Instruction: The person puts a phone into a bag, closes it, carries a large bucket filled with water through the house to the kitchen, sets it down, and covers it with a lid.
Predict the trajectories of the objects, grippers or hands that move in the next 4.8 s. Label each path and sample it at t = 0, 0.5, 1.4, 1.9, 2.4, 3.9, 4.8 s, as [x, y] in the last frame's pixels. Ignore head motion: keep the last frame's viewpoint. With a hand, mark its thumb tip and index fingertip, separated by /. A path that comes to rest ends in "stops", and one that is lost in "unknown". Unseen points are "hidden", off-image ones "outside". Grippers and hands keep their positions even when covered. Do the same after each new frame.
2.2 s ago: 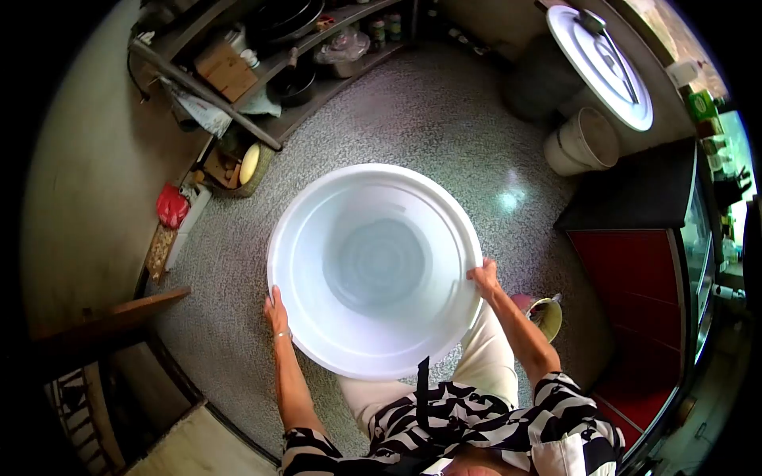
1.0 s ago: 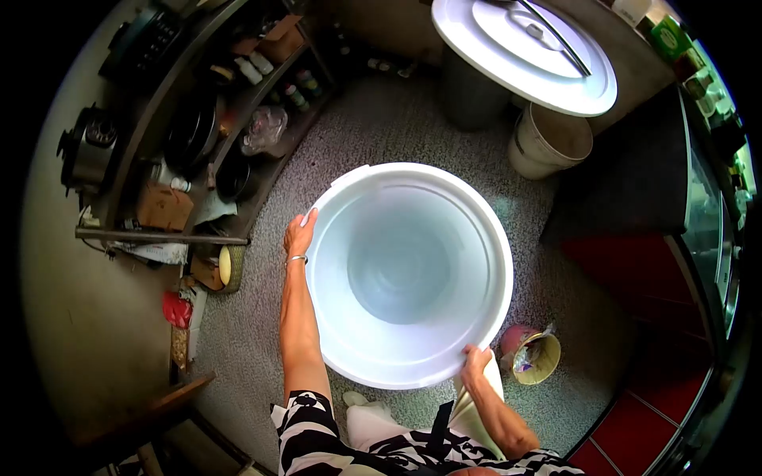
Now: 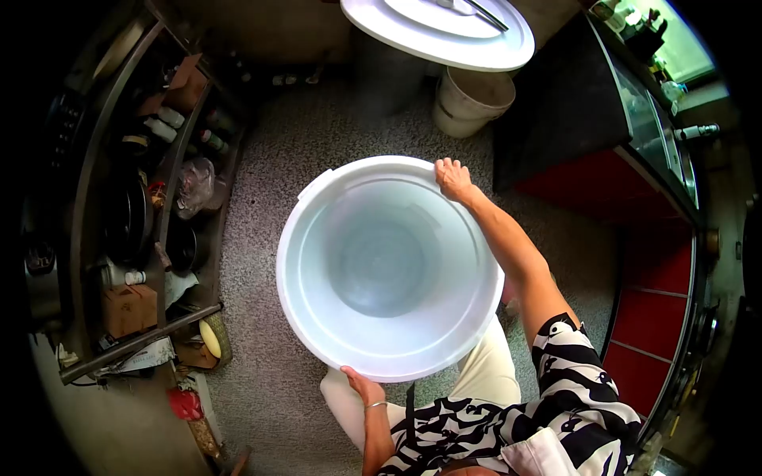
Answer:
large white bucket: [386, 268] [400, 258] [420, 229] [427, 225] [422, 215] stops
round white lid: [437, 24] [437, 24] [437, 24] [437, 24] [437, 24] [437, 24] [434, 9]
left hand: [341, 368]/[350, 360] [308, 327]/[315, 320] [310, 270]/[304, 274] [331, 263]/[318, 268] [323, 230]/[316, 228] [272, 210]/[273, 223] [359, 5]/[359, 9]
right hand: [442, 180]/[440, 165] [481, 205]/[487, 196] [502, 232]/[510, 230] [508, 252]/[512, 251] [502, 265]/[506, 266] unknown

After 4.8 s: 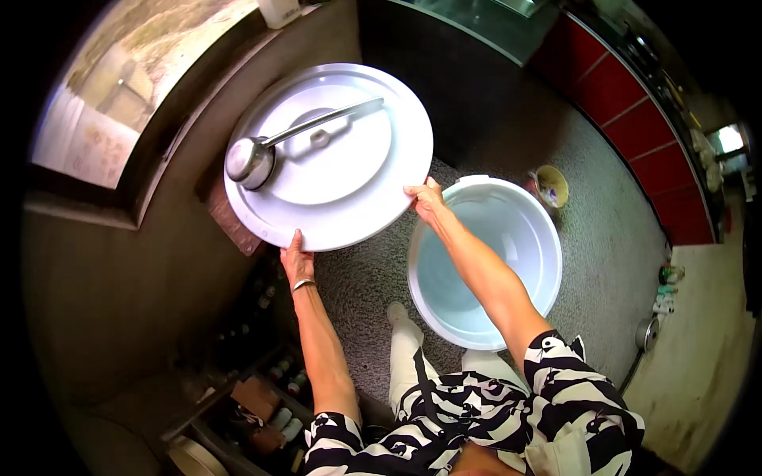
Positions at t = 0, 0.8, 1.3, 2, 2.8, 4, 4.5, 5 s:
round white lid: [329, 156] [385, 170] [497, 273] [491, 270] [485, 265] stops
long-handled steel ladle: [289, 134] [289, 134] [289, 134] [289, 134] [506, 257] [512, 268] stops
left hand: [298, 230]/[291, 226] [352, 279]/[339, 267] [490, 347]/[476, 339] [484, 343]/[477, 345] [444, 366]/[440, 363] [561, 449]/[564, 430] [583, 467]/[573, 468] outside/[581, 475]
right hand: [404, 188]/[413, 175] [492, 233]/[490, 205] [558, 307]/[556, 290] [560, 283]/[558, 280] [523, 284]/[526, 281] [543, 411]/[533, 413] [578, 468]/[562, 474] [593, 468]/[584, 475]

